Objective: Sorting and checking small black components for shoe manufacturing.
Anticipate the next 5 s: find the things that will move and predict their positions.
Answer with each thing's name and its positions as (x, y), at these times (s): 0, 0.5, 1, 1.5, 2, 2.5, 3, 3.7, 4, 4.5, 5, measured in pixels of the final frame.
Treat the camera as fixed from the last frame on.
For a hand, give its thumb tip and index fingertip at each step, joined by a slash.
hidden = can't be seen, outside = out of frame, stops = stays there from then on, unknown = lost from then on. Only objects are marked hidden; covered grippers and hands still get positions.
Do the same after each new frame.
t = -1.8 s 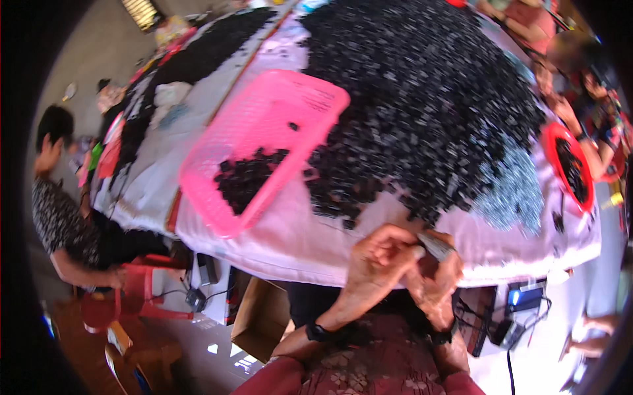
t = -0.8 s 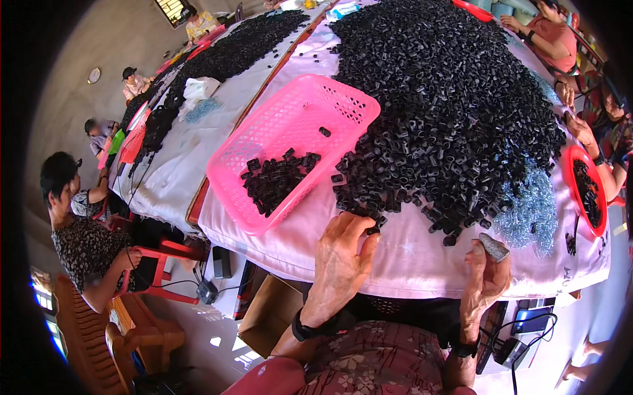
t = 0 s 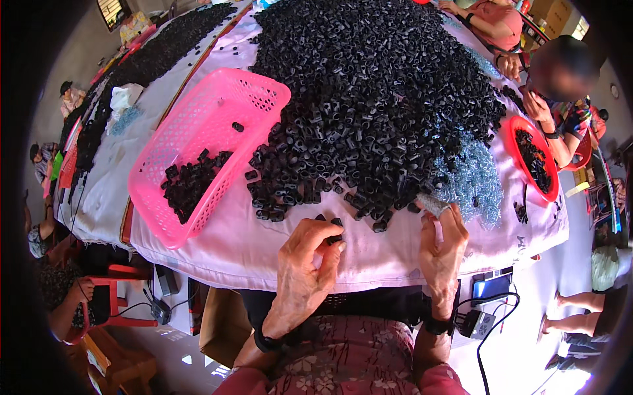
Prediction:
small black plastic insert: (334, 238) (334, 238) (336, 238) (336, 239) (348, 242) (361, 246) (348, 244) (356, 247) (353, 245) (296, 218) (266, 215)
left hand: (339, 245)/(340, 229) (338, 245)/(337, 228) (341, 245)/(338, 229) (340, 243)/(338, 230) (374, 254)/(375, 242) (362, 257)/(364, 232) (340, 249)/(341, 235) (348, 253)/(350, 241) (342, 249)/(346, 240) (288, 227)/(292, 213) (257, 225)/(260, 211)
right hand: (434, 224)/(432, 219) (446, 230)/(443, 218) (435, 227)/(437, 225) (413, 219)/(424, 217) (418, 235)/(420, 223) (415, 240)/(418, 230) (380, 253)/(385, 233) (372, 251)/(373, 238) (369, 253)/(371, 239) (370, 233)/(365, 222) (363, 209)/(353, 197)

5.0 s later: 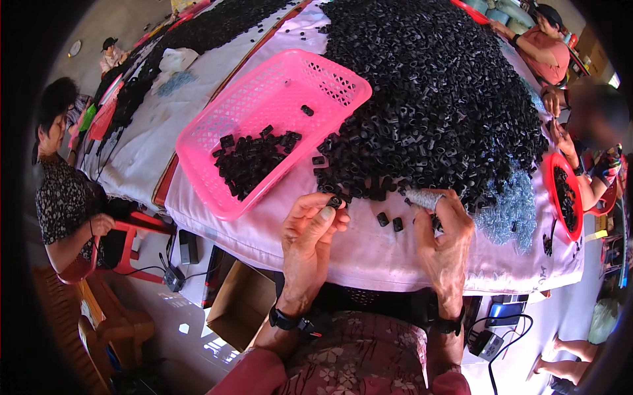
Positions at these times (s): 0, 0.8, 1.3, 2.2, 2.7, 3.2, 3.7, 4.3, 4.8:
small black plastic insert: (334, 202) (360, 212) (409, 229) (415, 236) (420, 239) stops
small black plastic shell: (436, 223) (416, 217) (419, 228) (427, 237) (428, 235) (427, 236) stops
left hand: (323, 211)/(327, 197) (350, 218)/(353, 205) (400, 235)/(404, 224) (408, 243)/(411, 229) (411, 247)/(415, 235) (414, 248)/(418, 237) (413, 249)/(419, 234) (414, 249)/(419, 234) (411, 242)/(414, 233)
right hand: (424, 214)/(419, 200) (409, 207)/(406, 195) (422, 241)/(429, 224) (431, 244)/(442, 228) (433, 243)/(440, 229) (431, 244)/(440, 233) (431, 247)/(435, 231) (425, 248)/(432, 231) (401, 247)/(428, 232)

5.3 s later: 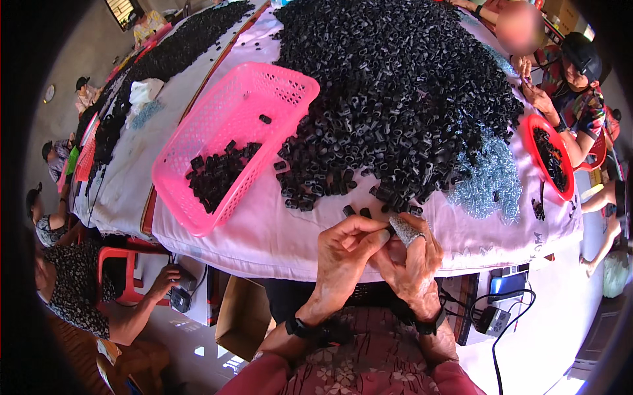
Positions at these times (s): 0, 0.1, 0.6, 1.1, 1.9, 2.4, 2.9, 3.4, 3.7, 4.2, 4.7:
small black plastic insert: (390, 231) (390, 231) (389, 232) (405, 235) hidden hidden hidden hidden hidden hidden hidden
small black plastic shell: (392, 231) (392, 231) (393, 230) (409, 235) hidden hidden hidden hidden hidden hidden hidden
left hand: (383, 233)/(387, 227) (381, 230)/(384, 225) (362, 216)/(384, 224) (399, 237)/(398, 230) (290, 193)/(283, 178) (318, 216)/(324, 186) (334, 223)/(340, 189) (370, 230)/(372, 213) (372, 237)/(381, 222) (376, 235)/(387, 217) (387, 246)/(392, 225)
right hand: (375, 241)/(399, 229) (375, 239)/(396, 230) (375, 235)/(399, 223) (386, 242)/(407, 227) (466, 215)/(471, 203) (461, 217)/(463, 206) (459, 219)/(462, 207) (481, 219)/(480, 213) (440, 231)/(445, 219) (441, 232)/(446, 219) (418, 235)/(420, 217)

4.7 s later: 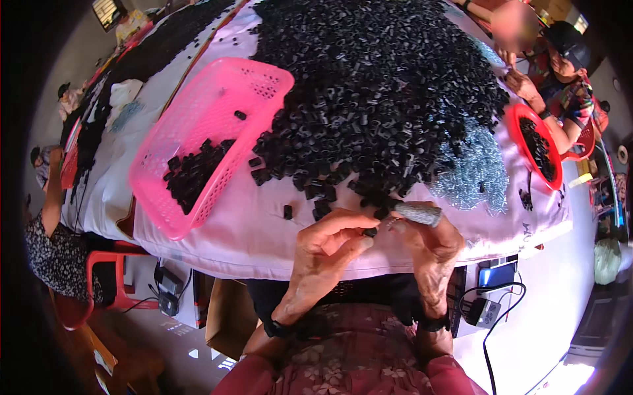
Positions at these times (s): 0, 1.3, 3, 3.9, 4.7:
small black plastic insert: (370, 232) (370, 229) (370, 231) (328, 216) (337, 223)
left hand: (367, 243)/(371, 221) (362, 237)/(360, 227) (369, 242)/(367, 228) (330, 227)/(327, 207) (338, 235)/(334, 212)
right hand: (400, 230)/(401, 211) (392, 238)/(396, 222) (387, 235)/(384, 224) (359, 193)/(361, 190) (359, 202)/(360, 193)

